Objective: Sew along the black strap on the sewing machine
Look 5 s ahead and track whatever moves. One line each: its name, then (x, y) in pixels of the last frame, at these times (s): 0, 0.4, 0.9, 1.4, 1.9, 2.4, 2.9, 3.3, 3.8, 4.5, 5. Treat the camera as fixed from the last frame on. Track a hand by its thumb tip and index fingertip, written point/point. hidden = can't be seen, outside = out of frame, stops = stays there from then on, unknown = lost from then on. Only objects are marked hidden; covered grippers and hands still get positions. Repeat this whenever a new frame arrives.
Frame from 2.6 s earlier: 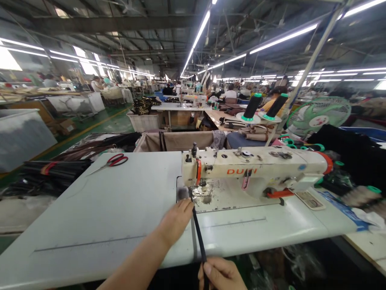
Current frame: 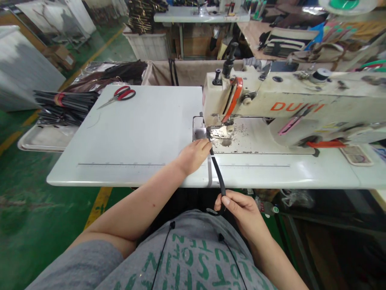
right hand: (221, 198)/(216, 206) (219, 195)/(215, 205) (219, 194)/(213, 204) (218, 196)/(213, 203) (217, 188)/(210, 188) (219, 192)/(212, 201) (218, 192)/(212, 202) (218, 191)/(213, 203) (219, 186)/(212, 188) (218, 188)/(211, 190) (219, 190)/(212, 199)

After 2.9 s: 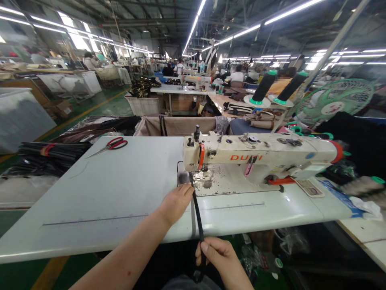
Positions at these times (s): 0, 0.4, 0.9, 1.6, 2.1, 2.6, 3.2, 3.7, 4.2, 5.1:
black strap: (199, 221) (200, 223) (200, 220) (199, 219) (199, 223) (199, 221) (200, 222) (198, 220) (197, 211) (198, 216)
right hand: (200, 241)/(196, 258) (200, 240)/(197, 259) (201, 234)/(196, 237) (199, 236)/(194, 240) (200, 239)/(195, 253) (200, 238)/(196, 254) (201, 241)/(196, 252) (195, 249)/(197, 251) (195, 222)/(192, 221) (197, 220)/(196, 229)

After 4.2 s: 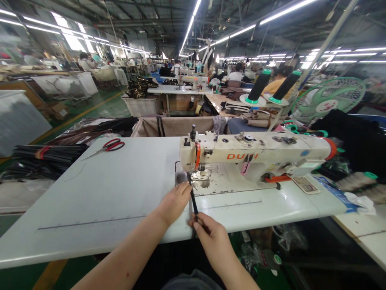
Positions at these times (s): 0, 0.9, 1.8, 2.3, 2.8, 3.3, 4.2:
black strap: (195, 210) (196, 215) (198, 219) (196, 218) (194, 207) (197, 215) (197, 217)
right hand: (193, 222)/(191, 221) (195, 219)/(195, 228) (199, 228)/(195, 239) (193, 242)/(194, 252) unknown

